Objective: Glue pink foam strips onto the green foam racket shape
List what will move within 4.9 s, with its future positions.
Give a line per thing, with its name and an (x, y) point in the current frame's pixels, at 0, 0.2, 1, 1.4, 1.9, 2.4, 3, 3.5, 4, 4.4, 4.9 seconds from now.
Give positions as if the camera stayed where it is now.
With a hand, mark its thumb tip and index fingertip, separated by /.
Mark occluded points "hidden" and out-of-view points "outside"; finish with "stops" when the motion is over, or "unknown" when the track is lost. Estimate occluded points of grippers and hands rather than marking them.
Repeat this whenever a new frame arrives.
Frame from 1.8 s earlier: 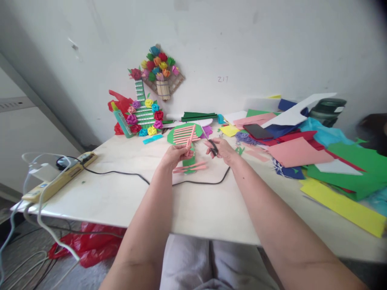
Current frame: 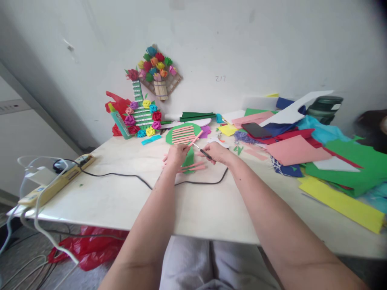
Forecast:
black-handled scissors: (204, 153) (205, 153) (205, 153) (205, 153) (206, 153) (204, 147) (219, 135) (236, 141) (238, 146) (238, 150) (238, 150)
pink foam strip: (197, 138) (198, 138) (201, 137) (203, 139) (205, 140) (207, 144) (210, 150) stops
pink foam strip offcut: (189, 146) (190, 147) (193, 145) (194, 146) (194, 146) (174, 143) (170, 149) (169, 151) hidden hidden hidden
left hand: (190, 147)/(189, 153) (191, 148)/(190, 153) (193, 147)/(192, 155) (194, 148)/(193, 155) (196, 146)/(192, 155) (177, 141)/(175, 148) (173, 148)/(168, 151) (172, 151)/(168, 153) (175, 163)/(172, 151) (171, 165)/(172, 151) (176, 154)/(171, 154)
right hand: (195, 155)/(203, 158) (195, 155)/(205, 158) (194, 152)/(205, 157) (194, 152)/(206, 157) (196, 153)/(207, 158) (200, 151)/(205, 153) (215, 139)/(217, 138) (238, 148)/(241, 147) (233, 146)/(235, 144) (215, 150)/(210, 150) (214, 148)/(211, 149)

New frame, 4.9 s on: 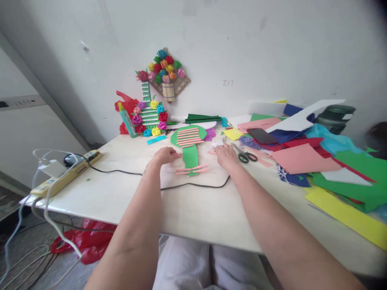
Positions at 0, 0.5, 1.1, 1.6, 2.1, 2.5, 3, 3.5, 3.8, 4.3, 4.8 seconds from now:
pink foam strip: (212, 153) (203, 150) (184, 148) (187, 146) (187, 146) (188, 145) (191, 142) (192, 142) (192, 144) (191, 153) (193, 160)
left hand: (180, 156)/(176, 155) (173, 152)/(168, 153) (172, 149)/(175, 148) (180, 146)/(179, 148) (181, 148)/(181, 148) (183, 145)/(182, 144) (186, 140)/(184, 143) (186, 141)/(185, 143) (189, 146)/(187, 149) (189, 155)/(188, 156) (189, 162)/(189, 163)
right hand: (219, 152)/(215, 152) (207, 151)/(205, 151) (191, 150)/(189, 152) (195, 147)/(194, 147) (194, 146)/(194, 147) (196, 144)/(196, 146) (198, 142)/(197, 142) (198, 146)/(199, 148) (193, 146)/(194, 143) (192, 154)/(194, 153) (197, 162)/(196, 162)

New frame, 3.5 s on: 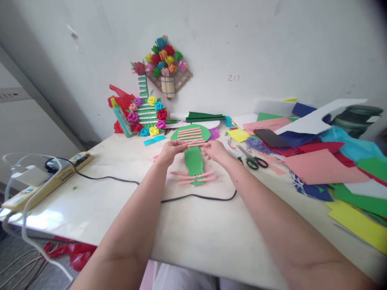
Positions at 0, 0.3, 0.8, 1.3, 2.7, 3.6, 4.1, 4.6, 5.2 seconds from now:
pink foam strip: (195, 145) (195, 148) (195, 158) (196, 166) (195, 170) stops
left hand: (188, 144)/(186, 146) (192, 150)/(189, 152) (192, 161)/(190, 161) (192, 169)/(192, 169) (173, 149)/(171, 148) (195, 171)/(194, 169) stops
right hand: (202, 149)/(202, 151) (197, 149)/(197, 146) (196, 159)/(198, 157) (201, 169)/(199, 168) (202, 171)/(201, 170) (203, 170)/(200, 169) (202, 170)/(201, 170) (234, 144)/(233, 145) (236, 155)/(232, 147)

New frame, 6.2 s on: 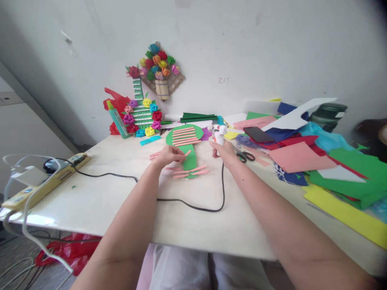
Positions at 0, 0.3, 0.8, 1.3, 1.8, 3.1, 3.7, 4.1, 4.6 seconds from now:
white hot glue gun: (219, 135) (213, 135) (213, 139) (210, 140) (209, 135) (209, 135) (214, 136) (211, 140) (206, 144)
pink foam strip: (186, 155) (185, 153) (186, 151) (181, 148) (192, 152) (193, 156) (186, 147) (181, 145) (180, 146)
left hand: (185, 159)/(184, 159) (184, 156)/(182, 157) (184, 154)/(183, 156) (179, 148)/(180, 149) (191, 154)/(190, 156) (195, 156)/(194, 160) (185, 150)/(185, 149) (179, 148)/(181, 148) (180, 148)/(181, 148)
right hand: (211, 142)/(213, 140) (205, 147)/(208, 145) (208, 147)/(208, 149) (205, 152)/(206, 153) (198, 146)/(203, 143) (197, 146)/(202, 143) (204, 142)/(206, 146) (205, 148)/(206, 153) (201, 152)/(201, 155)

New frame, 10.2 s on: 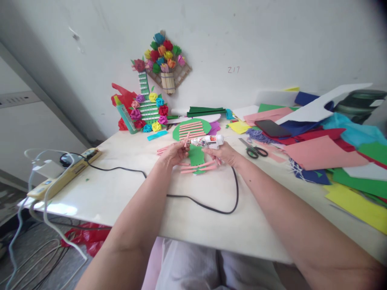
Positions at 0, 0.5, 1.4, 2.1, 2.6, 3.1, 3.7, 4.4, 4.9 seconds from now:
white hot glue gun: (210, 142) (209, 142) (229, 133) stops
pink foam strip: (186, 141) (186, 140) (196, 153) (196, 155) (197, 157) stops
left hand: (186, 142)/(187, 143) (186, 142)/(187, 142) (199, 154)/(193, 157) (198, 154)/(194, 157) (196, 157)/(194, 160) stops
right hand: (203, 151)/(209, 154) (202, 154)/(210, 155) (225, 131)/(225, 141) (224, 132)/(223, 141) (223, 130)/(222, 137) stops

